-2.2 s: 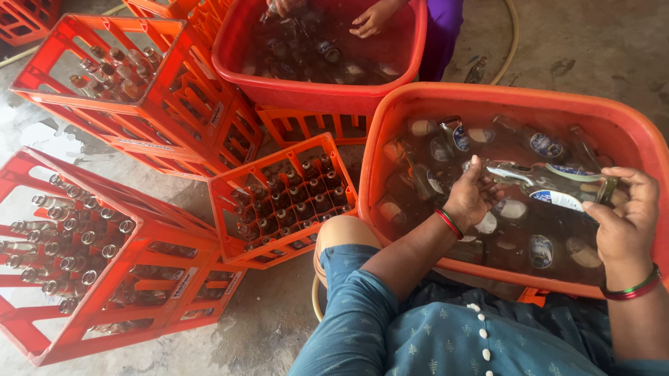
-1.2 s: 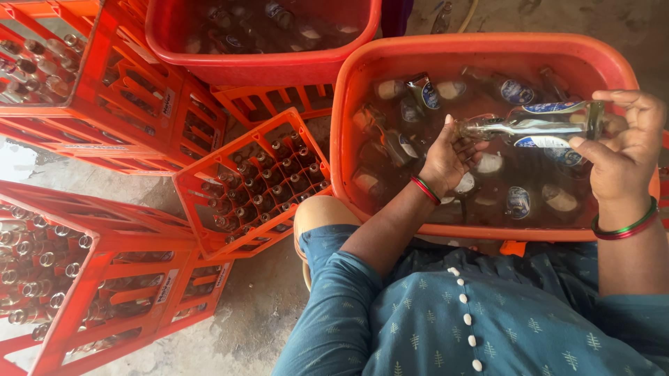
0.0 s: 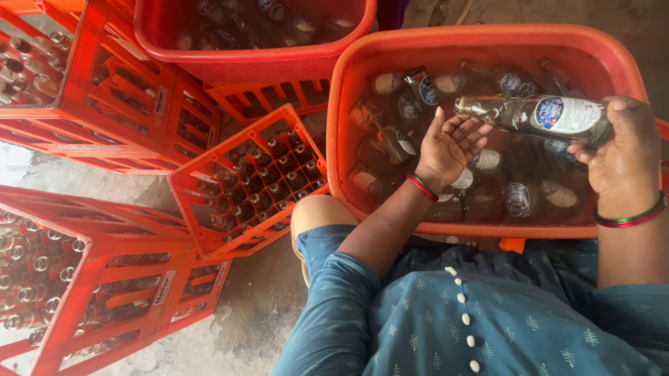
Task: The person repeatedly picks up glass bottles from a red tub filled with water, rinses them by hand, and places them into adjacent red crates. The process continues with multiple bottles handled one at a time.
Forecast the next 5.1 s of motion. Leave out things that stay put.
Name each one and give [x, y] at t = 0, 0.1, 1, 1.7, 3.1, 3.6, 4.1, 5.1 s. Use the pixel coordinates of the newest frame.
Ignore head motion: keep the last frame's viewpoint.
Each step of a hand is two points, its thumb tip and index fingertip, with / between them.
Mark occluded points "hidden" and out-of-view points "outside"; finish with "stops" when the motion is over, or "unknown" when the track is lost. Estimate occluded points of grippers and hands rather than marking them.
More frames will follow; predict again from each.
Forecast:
clear glass bottle with blue and white label: [538, 115] [540, 115] [509, 113] outside hidden hidden hidden hidden
clear glass bottle with blue and white label: [458, 176] [458, 176] [458, 176] [458, 176] [441, 184] [460, 166] [491, 142] [507, 151]
left hand: [437, 109]/[468, 115] [437, 109]/[468, 115] [506, 154]/[468, 76] [452, 158]/[454, 127] [413, 171]/[421, 156] [437, 144]/[422, 124] [419, 128]/[428, 134] [449, 135]/[446, 125]
right hand: [620, 111]/[610, 116] [621, 110]/[611, 115] [542, 120]/[532, 122] outside unknown

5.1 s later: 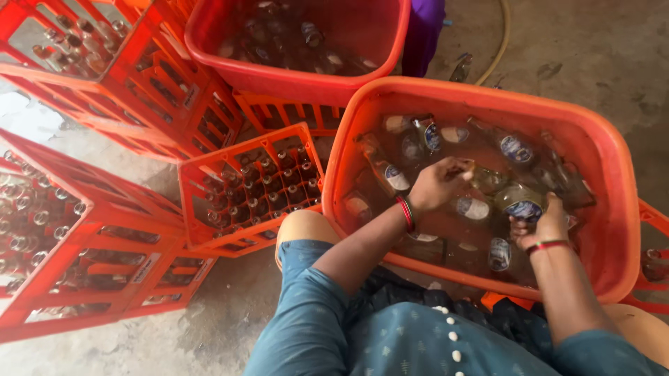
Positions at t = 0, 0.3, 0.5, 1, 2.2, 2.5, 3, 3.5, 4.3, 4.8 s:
clear glass bottle with blue and white label: [504, 194] [493, 199] [501, 191] [503, 185] [492, 187] [505, 188] [517, 185] [499, 186] [519, 185] [521, 188]
left hand: [455, 170]/[454, 161] [459, 164]/[458, 158] [456, 164]/[452, 161] [458, 164]/[454, 155] [448, 158]/[450, 145] [459, 157]/[462, 142] [464, 161]/[458, 139] [471, 155]/[467, 132] [452, 170]/[458, 169] [453, 174]/[455, 175]
right hand: [549, 194]/[523, 194] [535, 204]/[518, 197] [538, 195]/[528, 192] [543, 183]/[531, 183] [544, 181]/[522, 184] [540, 190]/[515, 189] [553, 186]/[536, 183] [542, 191]/[532, 188] [578, 181]/[584, 176] [578, 182]/[585, 178]

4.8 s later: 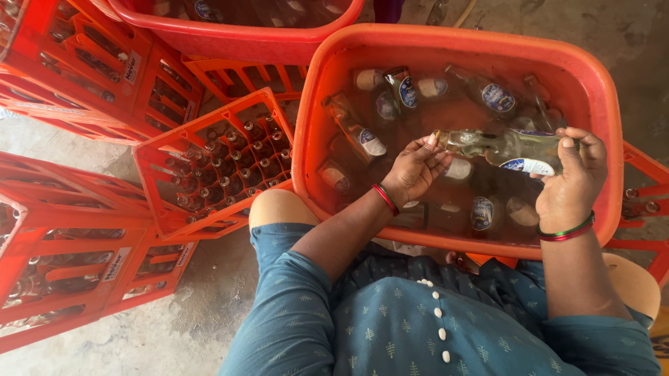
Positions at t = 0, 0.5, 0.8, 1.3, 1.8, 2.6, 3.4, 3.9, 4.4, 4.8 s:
left hand: [431, 139]/[433, 139] [431, 142]/[434, 140] [430, 142]/[432, 139] [431, 145]/[437, 143] [431, 138]/[437, 142] [433, 141]/[440, 143] [437, 147]/[444, 151] stops
right hand: [565, 140]/[573, 134] [567, 140]/[573, 132] [565, 139]/[573, 132] [564, 141]/[572, 135] [561, 139]/[567, 135] [568, 136]/[577, 131] [581, 141]/[591, 130] [579, 144]/[591, 133] [575, 148]/[589, 138] [571, 145]/[585, 137]

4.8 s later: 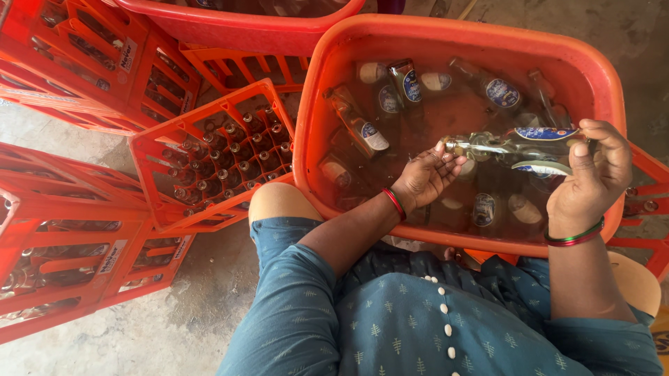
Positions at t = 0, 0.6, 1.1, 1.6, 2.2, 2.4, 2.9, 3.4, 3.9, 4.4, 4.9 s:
clear glass bottle with blue and white label: [514, 149] [511, 149] [517, 148] [519, 151] [462, 127] [461, 126] [454, 124] [476, 129] [497, 143] [531, 140] [539, 139]
left hand: [439, 143]/[447, 152] [438, 140]/[447, 147] [441, 142]/[452, 148] [441, 148]/[445, 138] [415, 137]/[407, 117] [416, 139]/[406, 119] [418, 138]/[408, 122] [435, 110]/[431, 102] [448, 122]/[462, 122] [447, 140]/[461, 134] [453, 143]/[469, 146]
right hand: [575, 142]/[589, 135] [583, 139]/[588, 132] [583, 141]/[594, 132] [566, 147]/[586, 135] [496, 118]/[499, 111] [492, 112]/[495, 107] [484, 109]/[485, 106] [519, 132]/[516, 123] [549, 159]/[556, 148] [583, 150]/[621, 126] [592, 147]/[633, 131]

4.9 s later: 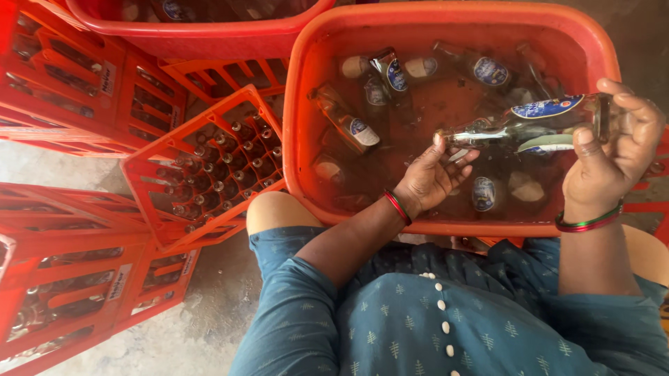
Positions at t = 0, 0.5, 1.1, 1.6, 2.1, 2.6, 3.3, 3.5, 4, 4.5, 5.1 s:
clear glass bottle with blue and white label: [525, 125] [521, 127] [489, 120] [439, 120] [442, 122] [441, 124] [486, 135] [475, 136] [492, 132] [499, 137] [508, 149]
left hand: [438, 138]/[456, 139] [434, 135]/[458, 138] [415, 117]/[433, 122] [412, 125]/[404, 114] [417, 133]/[404, 119] [411, 129]/[402, 121] [441, 113]/[441, 98] [423, 120]/[433, 119] [426, 133]/[440, 141] [415, 136]/[450, 147] [420, 140]/[460, 157]
right hand: [578, 130]/[619, 108] [562, 141]/[618, 113] [531, 143]/[548, 101] [471, 139]/[456, 105] [477, 135]/[460, 103] [472, 139]/[460, 108] [532, 122]/[508, 119] [529, 127]/[505, 133] [545, 121]/[550, 113] [550, 127]/[562, 120] [542, 147]/[564, 120]

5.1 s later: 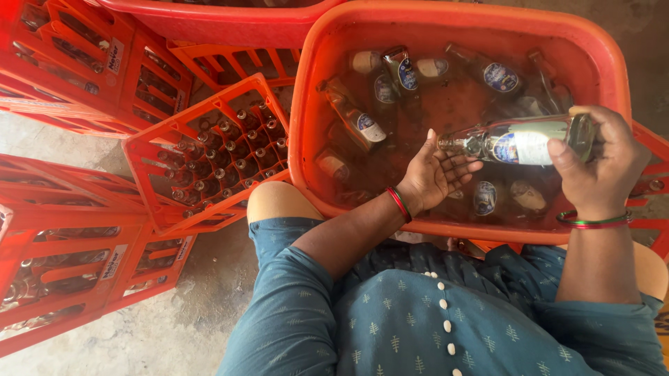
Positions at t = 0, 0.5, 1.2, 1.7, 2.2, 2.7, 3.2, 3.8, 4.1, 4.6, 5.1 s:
clear glass bottle with blue and white label: [517, 142] [488, 142] [470, 126] outside [666, 207] hidden hidden hidden hidden hidden hidden
clear glass bottle with blue and white label: [387, 92] [387, 92] [387, 92] [387, 92] [387, 92] [387, 92] [387, 92] [449, 132] [446, 138] [498, 124] [502, 126]
left hand: [427, 131]/[466, 151] [475, 169]/[474, 114] [485, 142]/[481, 111] [443, 158]/[448, 126] [415, 190]/[419, 155] [401, 160]/[402, 143] [402, 139]/[401, 137] [439, 125]/[437, 98] [406, 105]/[379, 92] [429, 113]/[429, 92] [426, 117]/[427, 107]
right hand: [552, 141]/[576, 116] [548, 167]/[558, 118] [469, 149]/[484, 105] outside outside [621, 162]/[631, 162] outside [501, 141]/[505, 126] [480, 142]/[484, 129] [538, 114]/[513, 125] [547, 114]/[522, 119]

